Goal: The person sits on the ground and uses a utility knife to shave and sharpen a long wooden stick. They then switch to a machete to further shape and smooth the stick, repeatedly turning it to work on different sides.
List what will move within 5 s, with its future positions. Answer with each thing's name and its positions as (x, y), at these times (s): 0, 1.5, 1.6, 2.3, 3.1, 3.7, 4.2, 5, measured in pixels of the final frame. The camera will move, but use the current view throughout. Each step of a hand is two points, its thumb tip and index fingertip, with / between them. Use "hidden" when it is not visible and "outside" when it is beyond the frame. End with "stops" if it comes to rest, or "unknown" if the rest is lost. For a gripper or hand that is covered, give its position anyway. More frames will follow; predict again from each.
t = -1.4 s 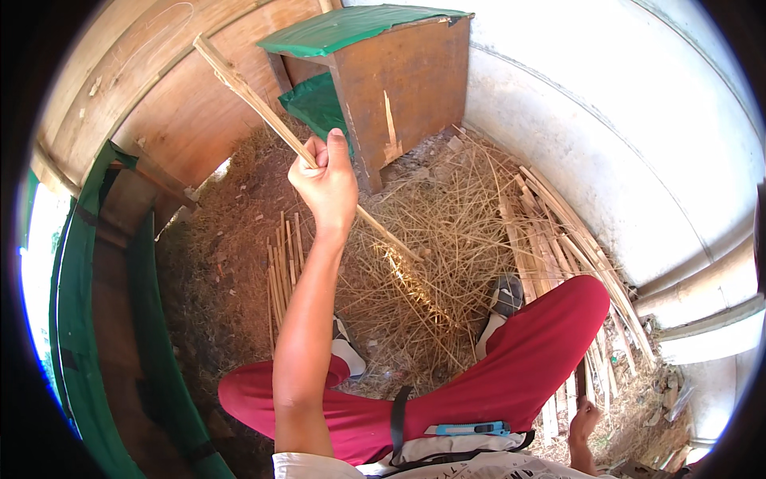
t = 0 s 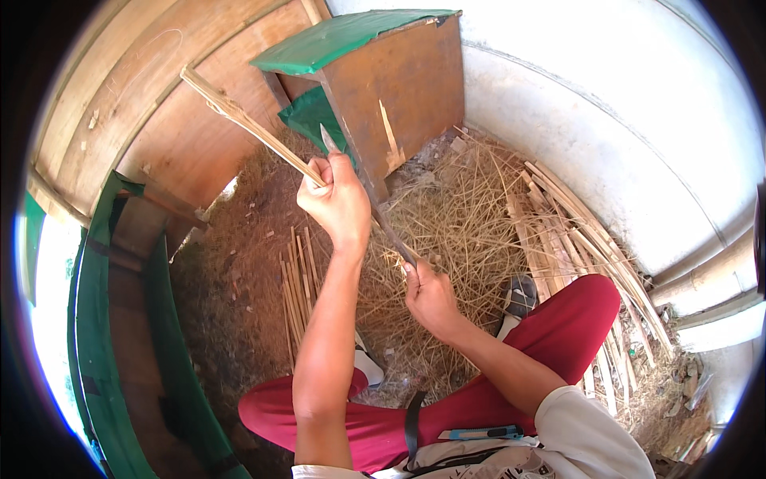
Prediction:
long bamboo stick: (335, 194) (363, 192) (368, 187) (337, 199) (319, 198) (318, 206) (320, 203) (316, 213)
machete: (378, 216) (391, 216) (402, 222) (419, 246) (445, 287) (446, 292) (453, 280) (447, 288)
left hand: (331, 155)/(325, 186) (370, 153)/(365, 188) (369, 154)/(363, 189) (350, 158)/(329, 192) (317, 155)/(306, 185) (318, 164)/(305, 195) (318, 163)/(307, 191) (314, 172)/(303, 205)
right hand: (408, 268)/(408, 260) (417, 263)/(421, 270) (421, 266)/(425, 272) (435, 280)/(439, 296) (462, 313)/(466, 322) (461, 320)/(467, 333) (463, 309)/(467, 323) (461, 318)/(467, 332)

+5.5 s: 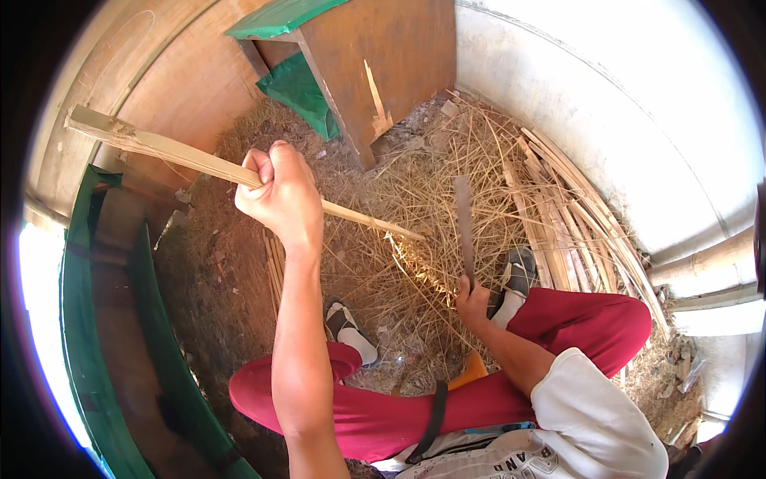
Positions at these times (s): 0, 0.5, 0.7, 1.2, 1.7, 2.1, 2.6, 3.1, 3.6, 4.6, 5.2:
long bamboo stick: (287, 195) (297, 187) (292, 192) (299, 188) (278, 206) (272, 218) (294, 199) (292, 198) (297, 198) (283, 215) (270, 216)
machete: (467, 239) (438, 256) (446, 215) (441, 263) (461, 206) (445, 269) (447, 258) (446, 265) (450, 254) (451, 268) (446, 256)
left hand: (283, 145)/(271, 184) (291, 139)/(280, 179) (290, 141)/(280, 182) (294, 138)/(284, 180) (269, 158)/(262, 193) (258, 173)/(251, 209) (284, 155)/(279, 190) (279, 152)/(274, 187) (283, 151)/(277, 187) (266, 171)/(263, 204) (249, 177)/(250, 208)
right hand: (459, 284)/(461, 291) (453, 288)/(460, 305) (455, 270)/(453, 278) (453, 294)/(456, 312) (456, 266)/(454, 274) (457, 295)/(465, 310) (466, 284)/(474, 289) (460, 290)/(467, 287) (472, 279)/(476, 288) (469, 293)/(476, 297) (466, 284)/(471, 292)

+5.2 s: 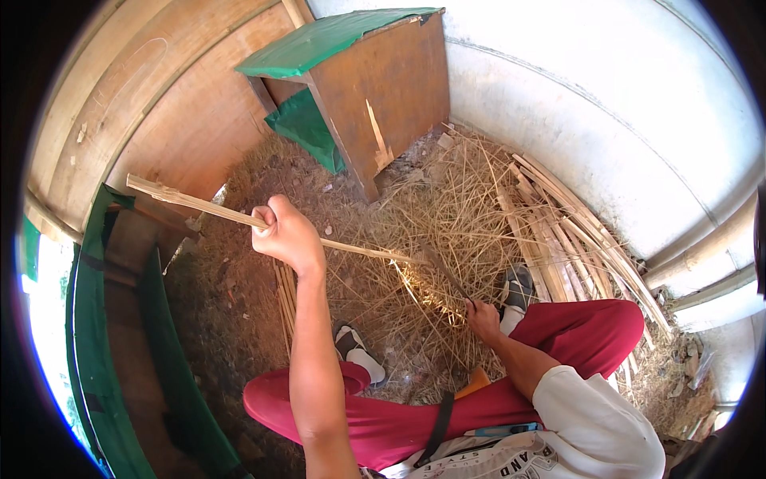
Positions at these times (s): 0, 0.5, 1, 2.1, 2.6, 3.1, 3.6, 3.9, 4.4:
long bamboo stick: (293, 235) (298, 228) (290, 236) (300, 240) (223, 275) (360, 267) (437, 249) (455, 236) (500, 174)
machete: (449, 278) (449, 259) (447, 282) (456, 278) (451, 272) (411, 257) (441, 187) (436, 172) (430, 162)
left hand: (275, 201)/(277, 227) (278, 196)/(279, 220) (273, 202)/(274, 228) (286, 201)/(281, 230) (156, 252)/(169, 288) (248, 266)/(270, 288) (305, 272)/(318, 286) (328, 271)/(337, 279) (462, 188)/(423, 154)
right hand: (468, 302)/(473, 310) (468, 293)/(469, 298) (469, 308)/(474, 317) (477, 301)/(481, 302) (468, 283)/(480, 290) (485, 242)/(448, 282) (488, 248)/(485, 244) (488, 210)/(486, 239) (481, 185)/(488, 215)

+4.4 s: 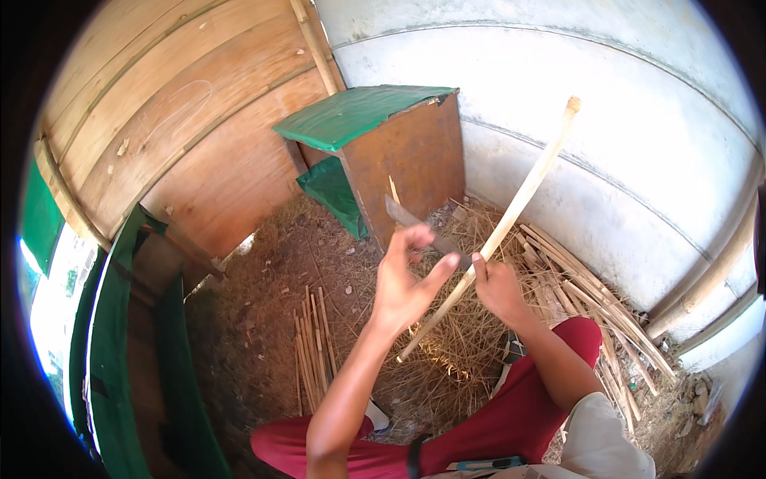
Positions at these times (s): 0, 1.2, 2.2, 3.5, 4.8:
long bamboo stick: (491, 245) (346, 260) (368, 244) (366, 239) (365, 237)
machete: (433, 237) (471, 286) (440, 318) (449, 331) (445, 327)
left hand: (452, 260)/(424, 233) (331, 221)/(346, 246) (355, 211)/(370, 231) (368, 206)/(368, 227) (369, 208)/(367, 225)
right hand: (474, 256)/(481, 281) (478, 300)/(478, 309) (455, 340)/(461, 348) (461, 346)/(469, 354) (460, 346)/(466, 361)

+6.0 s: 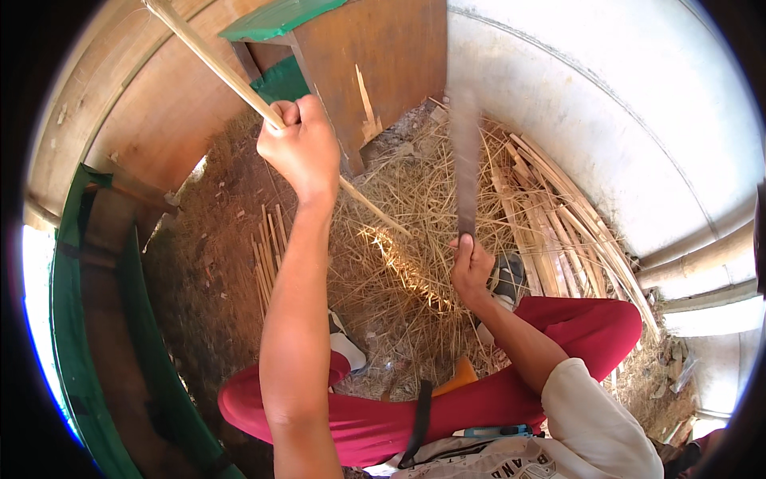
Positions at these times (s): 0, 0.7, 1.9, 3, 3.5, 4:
long bamboo stick: (304, 146) (315, 146) (316, 147) (298, 176) (283, 234) (272, 207)
machete: (466, 180) (437, 252) (431, 264) (437, 262) (433, 266) (424, 231)
left hand: (306, 106)/(299, 132) (317, 103)/(311, 129) (317, 102)/(308, 128) (305, 130)/(290, 163) (274, 185)/(263, 222) (265, 160)/(255, 193)
right hand: (459, 247)/(452, 257) (458, 277)/(461, 284) (443, 279)/(449, 290) (455, 290)/(461, 302) (451, 295)/(457, 302) (439, 274)/(441, 289)

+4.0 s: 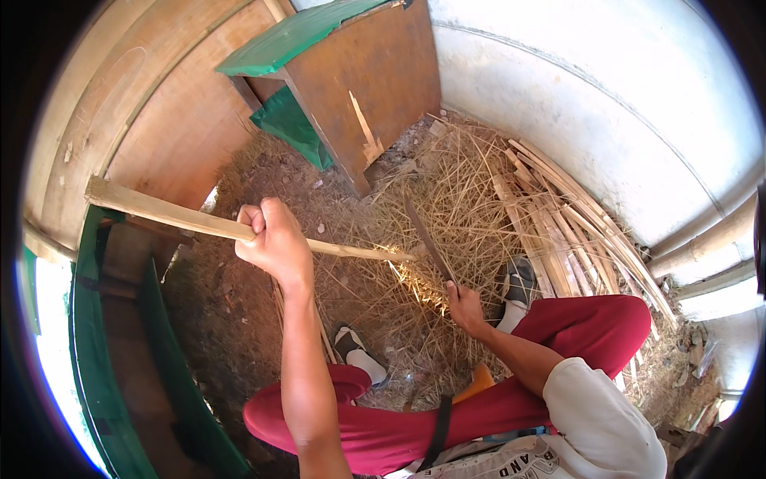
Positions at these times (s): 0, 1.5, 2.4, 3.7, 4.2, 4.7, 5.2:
long bamboo stick: (280, 241) (229, 238) (295, 161) (326, 187) (312, 207) (252, 294) (307, 300)
machete: (431, 245) (449, 275) (441, 226) (394, 213) (411, 230) (467, 203) (492, 185)
left hand: (269, 199)/(263, 230) (205, 185)/(206, 226) (269, 109)/(277, 130) (326, 146)/(341, 186) (305, 168)/(306, 203) (97, 325)/(118, 335) (153, 371)/(169, 376)
right hand: (449, 286)/(453, 300) (464, 309)/(472, 316) (470, 259)/(460, 285) (438, 256)/(429, 276) (449, 257)/(446, 251) (456, 229)/(460, 247) (465, 212)/(456, 226)

